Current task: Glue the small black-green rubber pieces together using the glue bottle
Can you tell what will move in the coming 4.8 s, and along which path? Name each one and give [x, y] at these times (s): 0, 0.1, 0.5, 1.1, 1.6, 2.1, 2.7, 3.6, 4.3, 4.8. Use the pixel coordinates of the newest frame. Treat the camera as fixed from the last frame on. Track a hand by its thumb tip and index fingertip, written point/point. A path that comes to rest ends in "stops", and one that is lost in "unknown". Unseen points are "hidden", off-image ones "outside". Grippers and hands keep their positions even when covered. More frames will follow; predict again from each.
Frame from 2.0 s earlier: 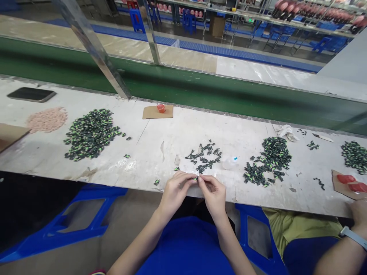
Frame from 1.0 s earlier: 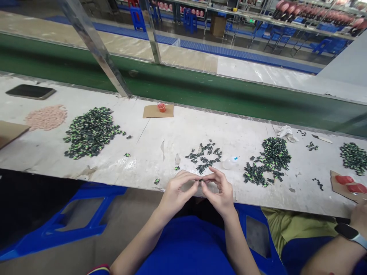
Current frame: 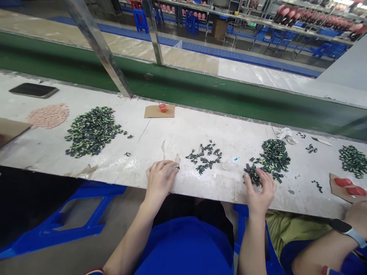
translucent glue bottle with blue tip: [229, 163] [229, 163] [229, 167] [212, 180] [210, 181] [211, 182] [236, 166] stops
small black-green rubber piece: [178, 167] [177, 168] [191, 176] [192, 175] [192, 176] [192, 177] [193, 177] [192, 176] [195, 176] [196, 176]
tiny black rubber strip: hidden hidden hidden hidden hidden hidden hidden [205, 172] [197, 175] [197, 175]
left hand: [176, 169]/[178, 165] [175, 169]/[178, 168] [191, 178]/[192, 176] [190, 178]/[190, 173] [190, 178]/[190, 175] [190, 178]/[190, 174] [193, 171]/[195, 171] [193, 176]/[196, 171] [189, 175]/[193, 176] [193, 176]/[196, 176]
right hand: [245, 175]/[253, 170] [231, 173]/[242, 165] [221, 171]/[229, 167] [212, 177]/[213, 186] [208, 176]/[212, 189] [210, 176]/[212, 188] [229, 168]/[241, 166] [208, 173]/[203, 173] [197, 175]/[196, 176] [200, 177]/[199, 178]

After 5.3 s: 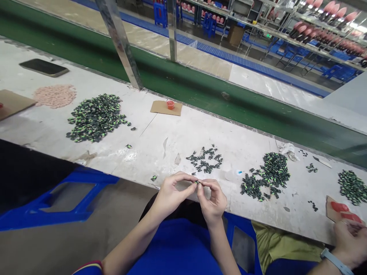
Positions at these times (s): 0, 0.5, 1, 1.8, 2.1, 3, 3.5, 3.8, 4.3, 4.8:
translucent glue bottle with blue tip: [233, 175] [233, 175] [232, 175] [209, 183] [206, 182] [205, 181] [241, 179] [236, 176] stops
small black-green rubber piece: [198, 182] [218, 185] hidden hidden hidden hidden hidden hidden hidden hidden
small black-green rubber piece: [154, 178] [154, 178] [154, 176] [185, 176] [186, 176] [185, 175] [185, 175] [186, 176] [188, 177] [190, 178]
left hand: [196, 183]/[197, 182] [199, 186]/[198, 175] [153, 176]/[157, 172] [183, 177]/[184, 174] [183, 176]/[183, 175] [183, 175]/[182, 175] [184, 174]/[185, 173] [191, 173]/[193, 176] [190, 178]/[193, 175] [186, 176]/[189, 177]
right hand: [200, 187]/[200, 185] [222, 190]/[219, 185] [227, 178]/[233, 173] [208, 182]/[209, 183] [205, 180]/[205, 182] [204, 178]/[205, 188] [232, 179]/[246, 183] [229, 176]/[248, 175] [198, 178]/[197, 177] [193, 177]/[192, 178]

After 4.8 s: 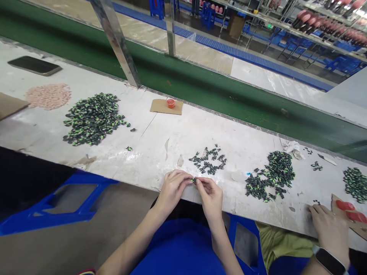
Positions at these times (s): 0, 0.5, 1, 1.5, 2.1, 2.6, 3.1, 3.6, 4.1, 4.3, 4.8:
small black-green rubber piece: [194, 180] [196, 183] [199, 188] [198, 188] [218, 186] hidden hidden hidden hidden hidden hidden
bunch of black-green rubber pieces: hidden hidden hidden hidden hidden [104, 127] [138, 141] [160, 151] [166, 154] stops
left hand: [190, 179]/[193, 179] [193, 181]/[196, 183] [197, 189]/[200, 187] [197, 190]/[199, 188] [143, 146]/[142, 135] [88, 109]/[109, 117] [133, 126]/[147, 131] [169, 134]/[175, 146] [139, 122]/[148, 125] [129, 117]/[141, 119] [176, 125]/[180, 136]
right hand: [197, 180]/[196, 180] [199, 183]/[197, 183] [202, 189]/[203, 186] [200, 191]/[201, 185] [221, 189]/[218, 187] unknown

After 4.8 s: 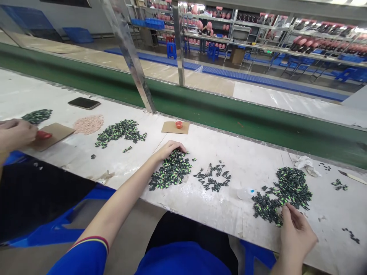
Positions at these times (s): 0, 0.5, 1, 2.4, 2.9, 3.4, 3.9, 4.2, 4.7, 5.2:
translucent glue bottle with blue tip: [245, 194] [245, 194] [245, 194] [221, 209] [218, 209] [218, 208] [239, 206] [246, 189] [242, 193] [242, 193]
left hand: [181, 144]/[185, 153] [187, 147]/[192, 155] [195, 163]/[196, 165] [195, 199]/[199, 196] [195, 197]/[198, 198] [194, 196]/[196, 199] [193, 197]/[196, 196] [191, 174]/[194, 177] [201, 191]/[205, 196] [195, 203]/[199, 200]
right hand: [284, 206]/[285, 205] [276, 196]/[275, 195] [250, 199]/[257, 188] [217, 207]/[221, 214] [215, 203]/[219, 215] [216, 203]/[221, 220] [233, 202]/[239, 203] [238, 189]/[253, 190] [214, 204]/[219, 198] [212, 201]/[208, 198]

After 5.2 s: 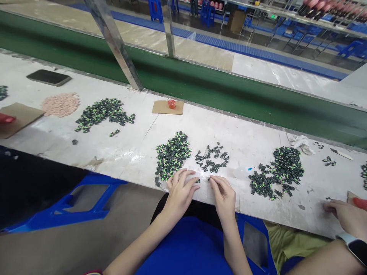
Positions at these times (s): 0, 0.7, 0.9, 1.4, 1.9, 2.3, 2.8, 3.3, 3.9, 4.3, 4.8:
translucent glue bottle with blue tip: [242, 173] [242, 173] [242, 173] [242, 173] [242, 173] [242, 173] [240, 181] [224, 187] [218, 187] stops
small black-green rubber piece: [198, 181] [200, 184] [205, 185] [208, 189] [220, 192] hidden hidden hidden hidden hidden hidden
tiny black rubber strip: [209, 179] [203, 183] hidden hidden hidden hidden hidden hidden hidden hidden hidden
left hand: [195, 184]/[198, 181] [198, 183]/[202, 183] [202, 186]/[203, 180] [206, 190]/[206, 180] [209, 193]/[211, 180] [186, 155]/[189, 157] [188, 157]/[189, 161] [196, 181]/[200, 176] [195, 179]/[197, 174] stops
right hand: [212, 181]/[207, 179] [205, 185]/[203, 184] [208, 187]/[208, 184] [210, 192]/[212, 183] [224, 195]/[221, 192] [243, 178]/[255, 171] [232, 183]/[240, 181] [220, 184]/[221, 189] [214, 182]/[218, 193] [215, 182]/[219, 194] [218, 182]/[220, 194]

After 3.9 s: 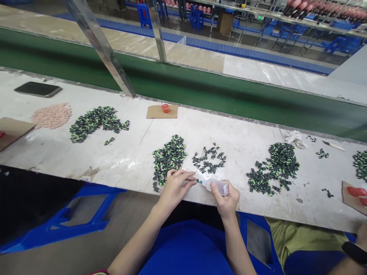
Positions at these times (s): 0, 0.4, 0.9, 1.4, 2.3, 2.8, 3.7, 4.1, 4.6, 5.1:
translucent glue bottle with blue tip: [217, 186] [217, 186] [218, 186] [244, 170] [242, 176] stops
small black-green rubber piece: [197, 180] [197, 180] [197, 180] [196, 180] [186, 176] [196, 176] [199, 180] [201, 180] [202, 183] [203, 190]
left hand: [194, 181]/[196, 175] [194, 181]/[196, 175] [194, 181]/[195, 175] [192, 178]/[193, 173] [183, 176]/[187, 175] [190, 175]/[196, 175] [197, 179]/[201, 179] [197, 181]/[202, 180] [197, 180]/[204, 181] [193, 183]/[201, 191]
right hand: [212, 182]/[217, 193] [213, 182]/[218, 194] [216, 181]/[220, 193] [237, 173]/[252, 172] [206, 165]/[202, 168] [201, 177]/[194, 176] [202, 182]/[197, 173] [202, 183]/[199, 181] [205, 187]/[200, 186] [204, 192]/[204, 197]

